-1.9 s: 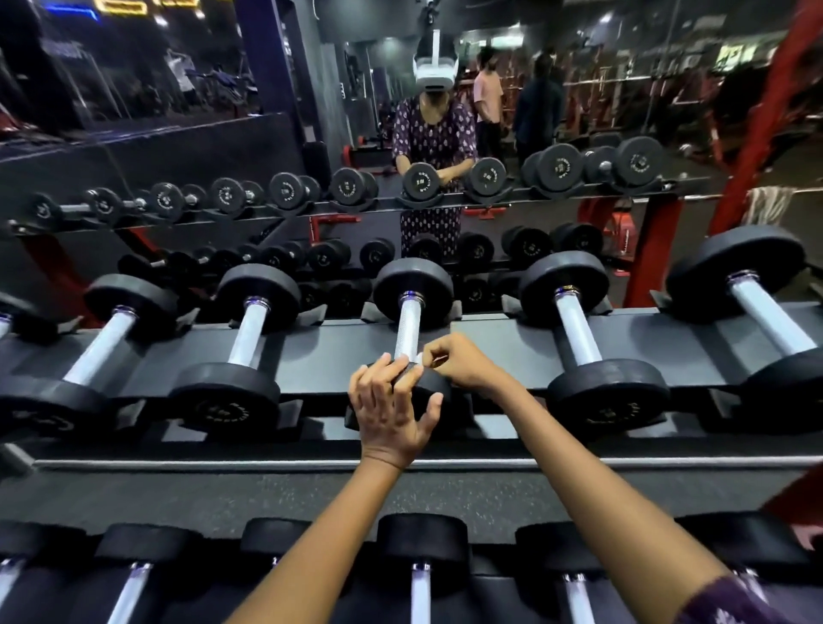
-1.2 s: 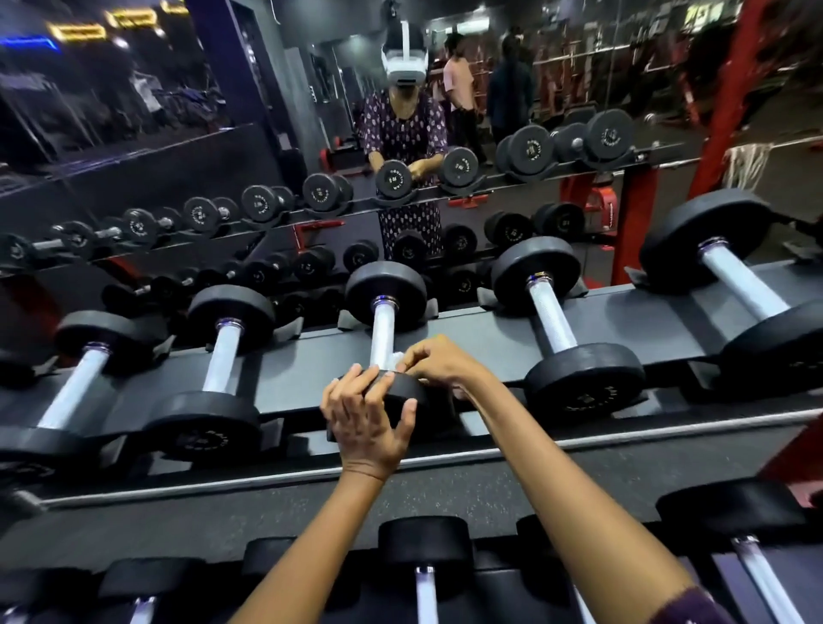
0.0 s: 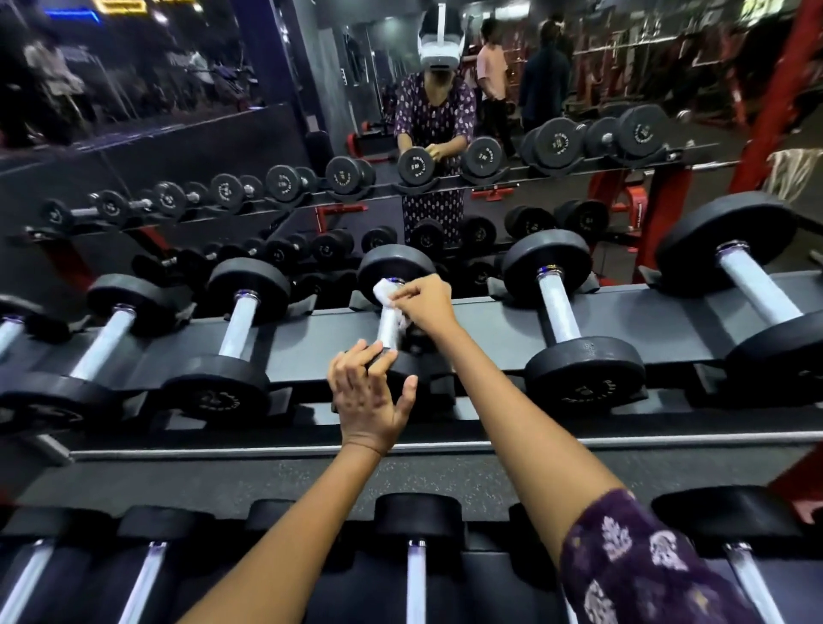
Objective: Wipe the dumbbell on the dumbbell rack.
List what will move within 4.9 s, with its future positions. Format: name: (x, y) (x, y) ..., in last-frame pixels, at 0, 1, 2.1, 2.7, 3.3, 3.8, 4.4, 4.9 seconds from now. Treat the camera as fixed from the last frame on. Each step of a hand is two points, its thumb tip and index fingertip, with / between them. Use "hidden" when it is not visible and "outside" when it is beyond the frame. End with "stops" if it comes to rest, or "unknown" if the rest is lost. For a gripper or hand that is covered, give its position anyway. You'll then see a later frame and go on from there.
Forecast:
white cleaning wipe: (388, 296) (283, 325) (146, 329) (221, 339) (231, 316) (223, 332) (230, 322) (241, 307)
left hand: (408, 367)/(387, 348) (279, 313)/(300, 319) (143, 345)/(136, 341) (207, 347)/(188, 314) (186, 348)/(195, 377) (191, 369)/(214, 351) (190, 373)/(197, 348) (194, 371)/(197, 347)
right hand: (398, 304)/(394, 302) (289, 316)/(272, 319) (153, 346)/(134, 332) (228, 334)/(231, 336) (235, 312)/(236, 312) (225, 326)/(228, 327) (231, 321)/(243, 323) (252, 311)/(248, 310)

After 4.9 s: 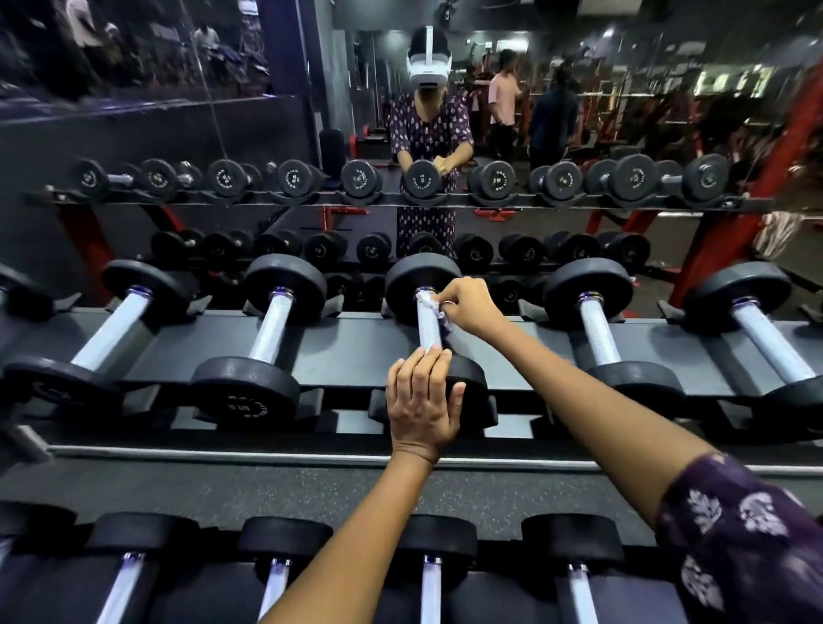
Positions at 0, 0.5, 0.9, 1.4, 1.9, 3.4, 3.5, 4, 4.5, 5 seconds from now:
white cleaning wipe: (433, 304) (428, 306) (418, 312) (421, 324) (420, 325) (440, 346) (441, 348) (447, 353) (447, 339) (447, 347)
right hand: (450, 309)/(438, 308) (444, 314)/(434, 314) (427, 313)/(421, 317) (434, 333)/(428, 327) (426, 326)/(418, 324) (465, 303)/(439, 357) (442, 309)/(429, 369) (456, 369)/(457, 362) (447, 347)/(446, 344) (445, 346)/(446, 340)

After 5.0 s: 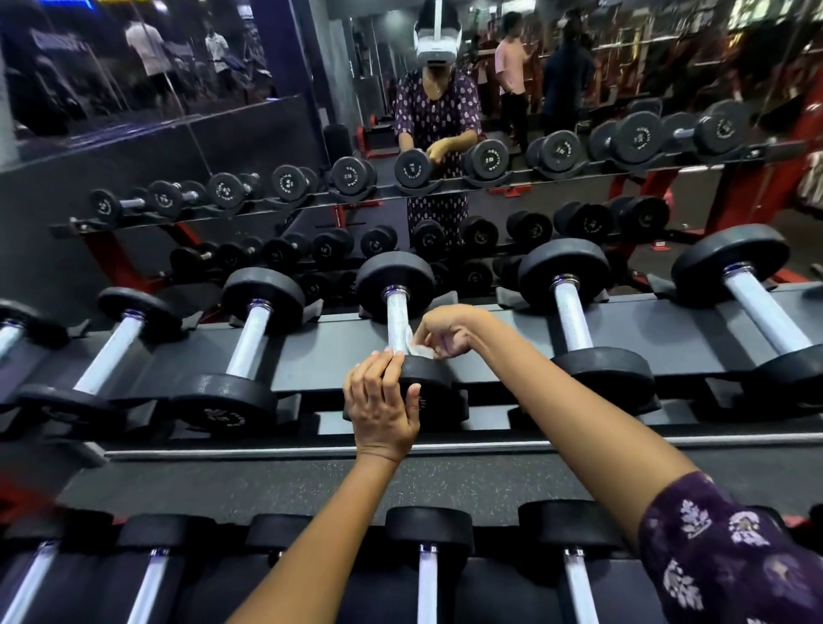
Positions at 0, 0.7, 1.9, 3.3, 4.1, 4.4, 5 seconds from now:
white cleaning wipe: (417, 345) (410, 335) (385, 309) (392, 321) (398, 306) (411, 338) (410, 354)
right hand: (416, 344)/(414, 338) (417, 328)/(409, 324) (395, 316)/(390, 313) (393, 323)/(404, 319) (417, 313)/(413, 321) (422, 332)/(416, 338) (422, 364)/(423, 361)

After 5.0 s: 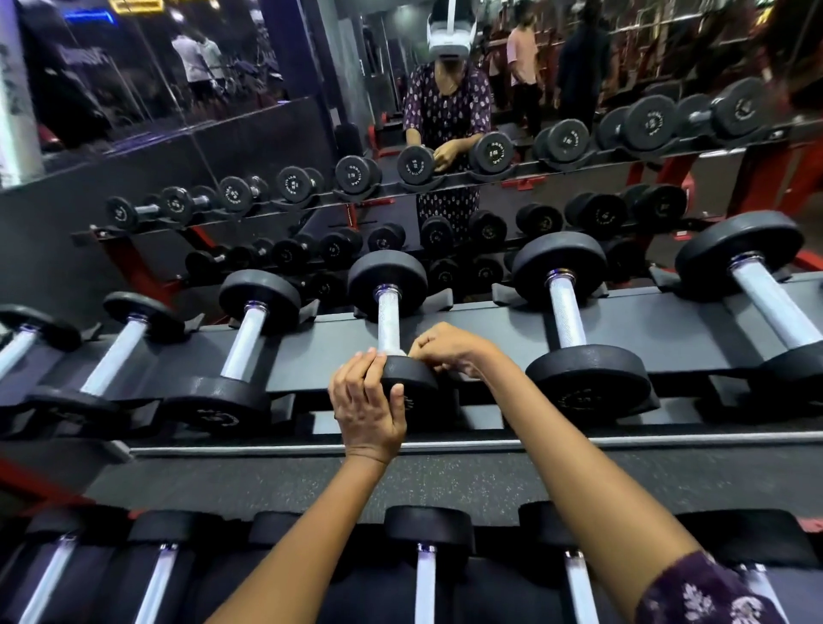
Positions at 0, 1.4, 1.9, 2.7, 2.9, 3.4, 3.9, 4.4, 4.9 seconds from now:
white cleaning wipe: (400, 354) hidden (370, 325) (364, 294) (378, 290) (375, 300) (382, 339) (379, 320) (405, 314)
right hand: (413, 364)/(411, 361) (408, 351)/(404, 346) (380, 320)/(373, 321) (380, 290)/(381, 303) (393, 286)/(392, 300) (383, 297)/(384, 301) (378, 326)/(381, 326) (388, 317)/(386, 312) (413, 312)/(405, 312)

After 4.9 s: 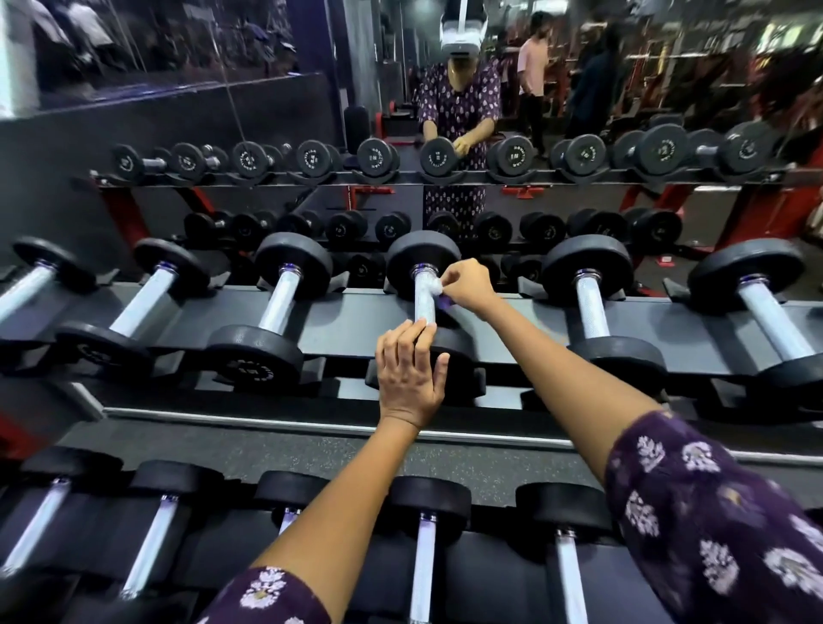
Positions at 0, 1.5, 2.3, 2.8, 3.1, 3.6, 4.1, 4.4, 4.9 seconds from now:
white cleaning wipe: (440, 292) (320, 324) (225, 317) (262, 283) (258, 303) (264, 286) (258, 305) (268, 283) (258, 315)
left hand: (440, 344)/(426, 320) (310, 319)/(315, 331) (211, 323)/(209, 324) (233, 341)/(249, 319) (241, 347)/(250, 318) (244, 337)/(250, 319) stops
right hand: (448, 291)/(440, 291) (334, 328)/(321, 322) (229, 324)/(226, 320) (275, 282)/(274, 279) (265, 301)/(271, 303) (270, 287)/(275, 286) (269, 303)/(273, 306) (274, 283)/(280, 286) (260, 312)/(262, 310)

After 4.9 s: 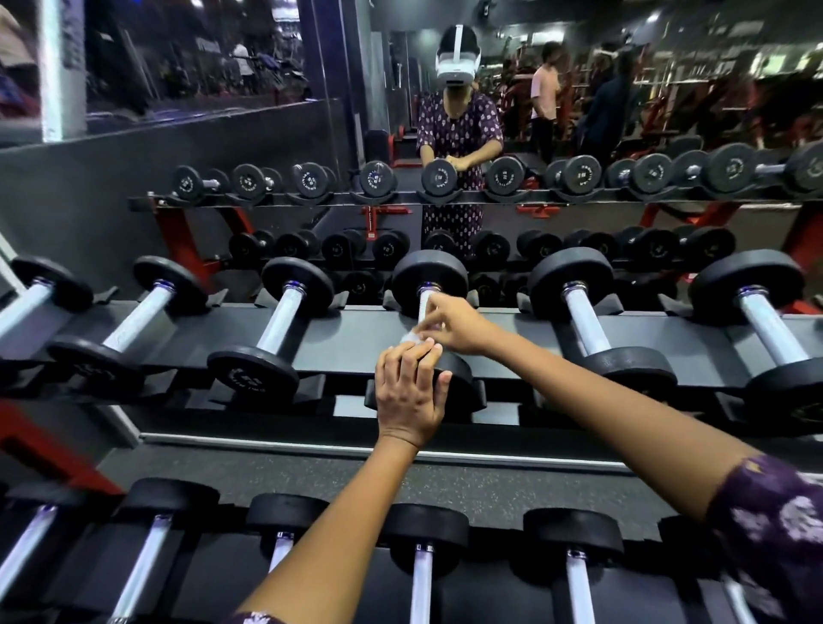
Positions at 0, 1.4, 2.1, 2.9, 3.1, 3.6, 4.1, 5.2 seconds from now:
white cleaning wipe: (414, 337) (411, 290) (419, 334) hidden hidden hidden (432, 324) (436, 308)
right hand: (419, 334)/(416, 332) (426, 293)/(426, 296) (415, 320)/(417, 324) (442, 350)/(430, 354) (427, 350)/(416, 355) (451, 351)/(442, 354) (435, 329)/(438, 326) (456, 271)/(422, 309)

